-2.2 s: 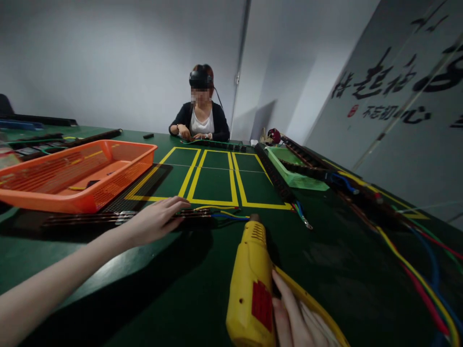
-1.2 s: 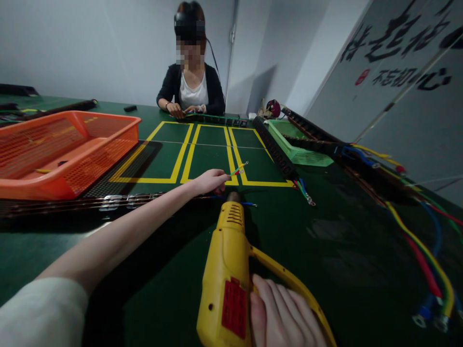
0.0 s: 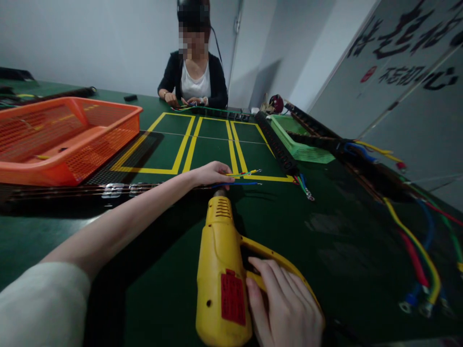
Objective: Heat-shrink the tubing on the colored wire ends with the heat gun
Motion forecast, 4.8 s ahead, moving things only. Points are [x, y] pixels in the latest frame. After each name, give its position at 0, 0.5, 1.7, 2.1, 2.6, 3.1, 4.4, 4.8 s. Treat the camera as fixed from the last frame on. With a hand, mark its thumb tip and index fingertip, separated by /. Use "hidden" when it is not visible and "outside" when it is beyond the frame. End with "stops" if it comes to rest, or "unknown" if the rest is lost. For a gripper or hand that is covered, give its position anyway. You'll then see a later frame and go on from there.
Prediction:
yellow heat gun: [222, 265] [257, 268] [220, 249] [226, 249] [250, 262] [207, 263] [257, 277] [215, 263]
left hand: [237, 182]/[231, 181] [225, 183]/[226, 183] [207, 185]/[214, 179] [207, 183]/[211, 179] [213, 191]/[216, 186] [215, 191]/[219, 186] [212, 191]/[218, 184] [209, 189]/[218, 184]
right hand: [256, 276]/[249, 261] [297, 281]/[295, 281] [194, 338]/[233, 230] [201, 328]/[237, 228] [232, 320]/[270, 237] [184, 312]/[221, 238] [241, 341]/[272, 253] [190, 331]/[231, 239]

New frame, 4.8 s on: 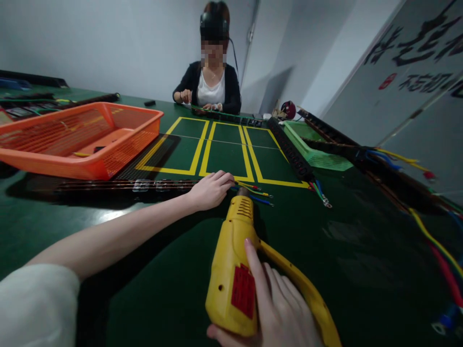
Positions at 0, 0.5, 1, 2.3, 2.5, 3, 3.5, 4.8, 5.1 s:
yellow heat gun: [237, 260] [228, 258] [274, 274] [228, 256] [247, 264] [264, 275] [228, 251] [268, 274] [246, 263]
right hand: [213, 323]/[252, 238] [203, 332]/[244, 238] [257, 343]/[290, 256] [198, 334]/[242, 237] [222, 342]/[262, 243] [237, 334]/[286, 255] [196, 318]/[245, 231] [240, 329]/[287, 253] [215, 326]/[264, 242]

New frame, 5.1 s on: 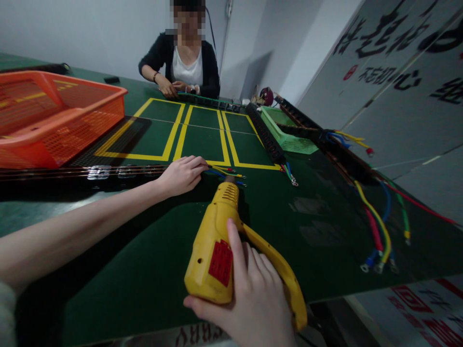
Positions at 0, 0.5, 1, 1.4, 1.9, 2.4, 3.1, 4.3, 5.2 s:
yellow heat gun: [218, 239] [190, 239] [236, 248] [241, 253] [198, 242] [206, 241] [245, 252] [199, 247] [218, 246]
long black strip with colored wires: [111, 173] [110, 174] [110, 173] [109, 175] [107, 174] [109, 175] [108, 175] [96, 180] [87, 182]
left hand: [201, 174]/[208, 170] [203, 176]/[207, 170] [205, 175]/[206, 172] [206, 173]/[205, 169] [205, 172]/[207, 170] [205, 174]/[205, 171] [205, 173]/[206, 170] [199, 172]/[198, 169] [197, 174]/[196, 171]
right hand: [188, 298]/[234, 218] [154, 309]/[206, 219] [215, 320]/[250, 229] [218, 317]/[259, 236] [163, 313]/[215, 222] [172, 318]/[218, 221] [217, 314]/[262, 239] [168, 317]/[213, 220] [190, 306]/[233, 224]

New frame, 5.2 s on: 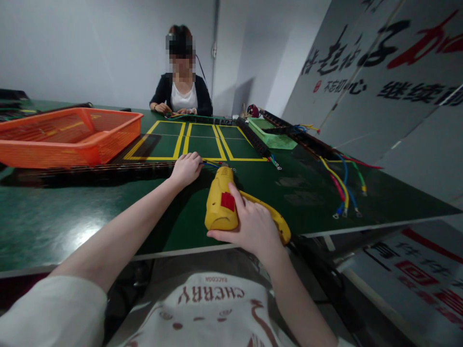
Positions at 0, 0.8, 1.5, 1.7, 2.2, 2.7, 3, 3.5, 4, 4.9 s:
yellow heat gun: [223, 198] [227, 201] [228, 200] [211, 195] [219, 197] [232, 200] [209, 198] [212, 203] [222, 206] [207, 199]
right hand: [208, 235]/[232, 185] [216, 242]/[233, 185] [212, 233]/[237, 185] [193, 235]/[220, 181] [204, 236]/[226, 182] [220, 235]/[240, 185] [193, 240]/[218, 181] [198, 248]/[219, 184] [211, 250]/[228, 187] [197, 247]/[215, 182]

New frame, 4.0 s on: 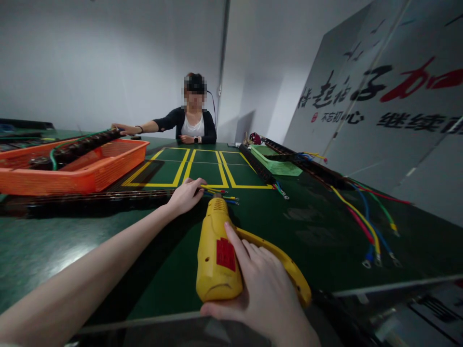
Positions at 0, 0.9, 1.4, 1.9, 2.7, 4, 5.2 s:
yellow heat gun: [218, 247] [201, 236] [230, 234] [219, 232] [210, 235] [198, 237] [224, 232]
right hand: [201, 316]/[227, 222] [183, 308]/[211, 215] [214, 293]/[242, 216] [200, 286]/[232, 213] [190, 300]/[222, 215] [175, 301]/[211, 215] [205, 283]/[237, 213]

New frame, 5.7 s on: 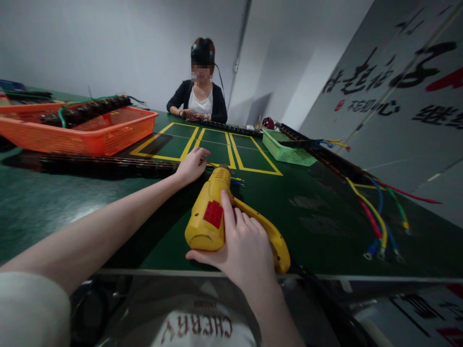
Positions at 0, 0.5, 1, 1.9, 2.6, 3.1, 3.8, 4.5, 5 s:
yellow heat gun: [210, 207] [206, 207] [185, 203] [222, 205] [184, 206] [216, 205] [215, 205] [184, 204] [212, 204]
left hand: [204, 161]/[211, 156] [203, 157]/[202, 160] [200, 155]/[202, 160] [203, 162]/[204, 163] stops
right hand: [186, 259]/[225, 190] [181, 259]/[221, 190] [162, 258]/[200, 185] [203, 253]/[237, 191] [160, 263]/[200, 188] [195, 254]/[232, 189] [191, 249]/[231, 190] [154, 253]/[200, 186] [190, 251]/[227, 189]

